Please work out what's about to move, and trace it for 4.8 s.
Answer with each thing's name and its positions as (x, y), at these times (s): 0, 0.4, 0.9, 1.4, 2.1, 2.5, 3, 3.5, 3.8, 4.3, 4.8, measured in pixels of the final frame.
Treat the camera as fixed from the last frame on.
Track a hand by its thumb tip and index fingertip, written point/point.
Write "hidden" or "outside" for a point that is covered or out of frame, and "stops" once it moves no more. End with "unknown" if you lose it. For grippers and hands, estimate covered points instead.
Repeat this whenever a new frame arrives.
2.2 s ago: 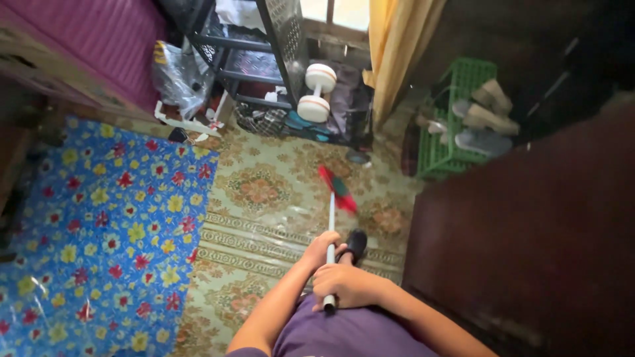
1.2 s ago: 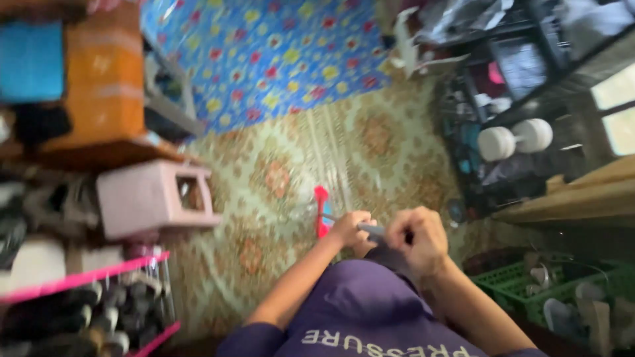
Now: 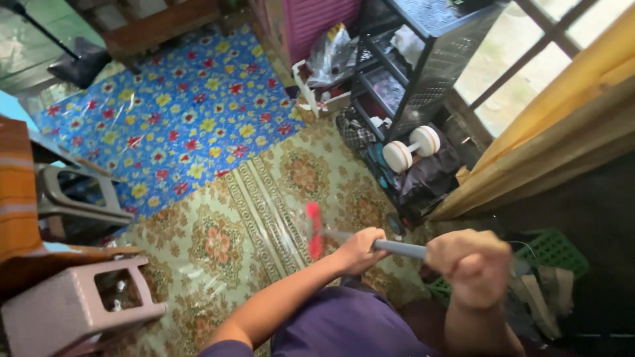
red broom with grey handle: (337, 236) (361, 208) (280, 249) (330, 198) (191, 248) (189, 239) (250, 209) (206, 226) (272, 168) (298, 162) (271, 169)
left hand: (393, 254)/(383, 249) (383, 232)/(380, 232) (309, 253)/(304, 247) (397, 206)/(387, 210) (243, 241)/(239, 247) (255, 241)/(253, 240) (317, 221)/(315, 228) (259, 228)/(254, 235) (324, 188)/(322, 187) (338, 188)/(335, 184) (322, 180)/(315, 181)
right hand: (479, 265)/(451, 274) (390, 238)/(400, 243) (336, 237)/(349, 247) (449, 194)/(453, 216) (249, 231)/(257, 241) (279, 194)/(295, 209) (261, 211)/(287, 225) (272, 207)/(273, 213) (322, 146)/(331, 157) (359, 153)/(357, 152) (356, 136)/(355, 143)

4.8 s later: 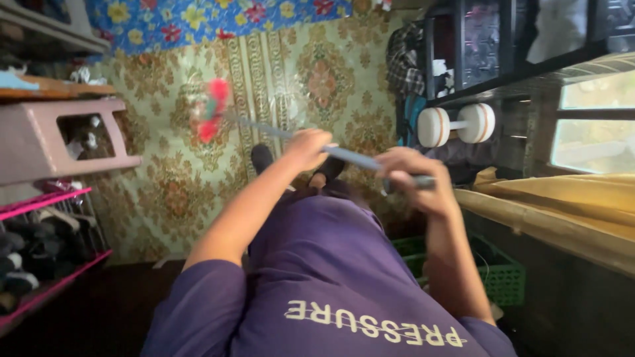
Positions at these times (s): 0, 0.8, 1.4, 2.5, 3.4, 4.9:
red broom with grey handle: (272, 131) (223, 110) (151, 91) (286, 56) (280, 12) outside
left hand: (333, 149)/(325, 147) (291, 146)/(285, 142) (246, 126)/(236, 127) (361, 116)/(355, 110) (352, 61)/(338, 63) outside
right hand: (392, 178)/(387, 177) (290, 193)/(300, 189) (208, 161)/(212, 154) (434, 107)/(434, 127) (397, 54)/(397, 53) outside

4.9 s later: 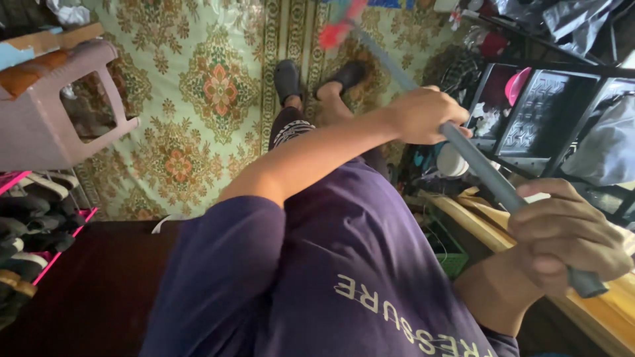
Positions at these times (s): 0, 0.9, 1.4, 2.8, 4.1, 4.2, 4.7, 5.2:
red broom with grey handle: (389, 65) (316, 5) outside outside outside outside outside outside
left hand: (461, 137)/(448, 130) (350, 49)/(341, 45) (540, 65)/(516, 52) outside outside outside outside outside
right hand: (539, 252)/(528, 241) (460, 99)/(459, 92) (628, 154)/outside outside outside outside unknown

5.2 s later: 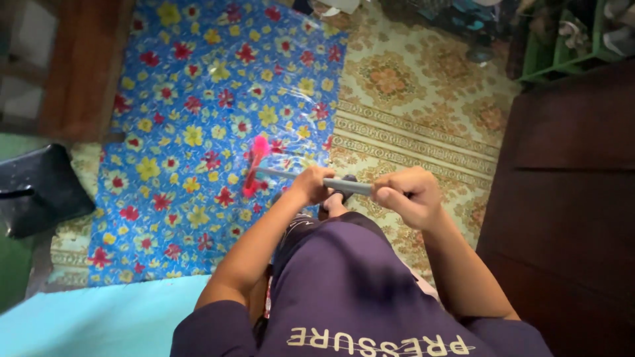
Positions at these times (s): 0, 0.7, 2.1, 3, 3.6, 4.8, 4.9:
red broom with grey handle: (286, 175) (254, 179) (408, 147) (337, 26) outside outside outside
left hand: (334, 184)/(332, 183) (316, 181)/(310, 179) (399, 169)/(396, 167) (365, 80)/(357, 82) (502, 69)/(487, 68) (565, 58)/(564, 54) (586, 49)/(583, 46)
right hand: (382, 190)/(406, 202) (385, 168)/(385, 185) (542, 170)/(529, 176) (438, 55)/(443, 65) outside outside outside

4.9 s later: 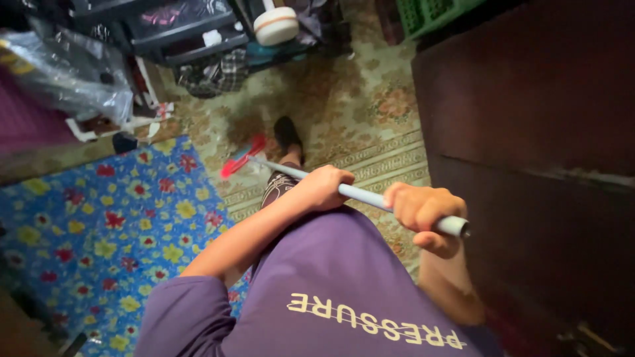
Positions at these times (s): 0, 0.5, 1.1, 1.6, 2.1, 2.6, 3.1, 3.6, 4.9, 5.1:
red broom with grey handle: (286, 170) (286, 43) outside outside outside outside (270, 175) (292, 261) (286, 195) (316, 219)
left hand: (347, 196)/(343, 192) (349, 96)/(333, 100) (313, 34)/(306, 42) outside/(312, 10) (313, 12)/(306, 24) (335, 21)/(322, 37) (304, 119)/(309, 133) (303, 187)/(314, 192) (291, 129)/(297, 139) (308, 153)/(318, 167)
right hand: (423, 241)/(425, 232) (356, 90)/(381, 93) outside outside outside outside (361, 169)/(356, 120) (362, 263)/(342, 224) (292, 107)/(298, 88) (308, 111)/(314, 96)

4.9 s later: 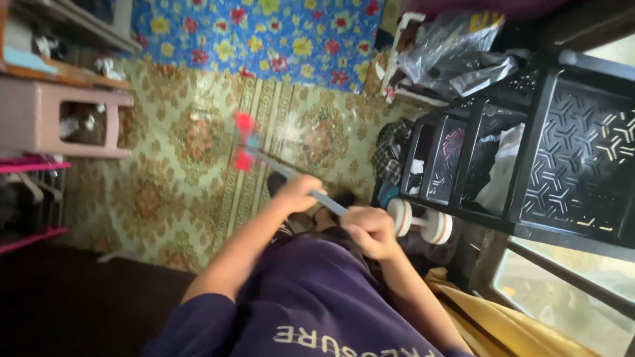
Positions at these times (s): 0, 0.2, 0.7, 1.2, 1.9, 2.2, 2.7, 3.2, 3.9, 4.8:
red broom with grey handle: (278, 167) (243, 180) (286, 213) (140, 233) (153, 256) (242, 274) (230, 307) (171, 287) (106, 302) (72, 256)
left hand: (324, 195)/(314, 195) (298, 198)/(282, 200) (354, 255)/(350, 246) (223, 241)/(218, 242) (242, 249)/(229, 253) (323, 302)/(318, 295) (299, 302)/(293, 300) (251, 285)/(244, 278) (195, 288)/(192, 285) (159, 253)/(154, 250)
right hand: (350, 226)/(360, 237) (339, 234)/(347, 243) outside (133, 352)/(156, 334) (246, 303)/(255, 301) outside outside (272, 329)/(281, 337) outside (120, 320)/(128, 318)

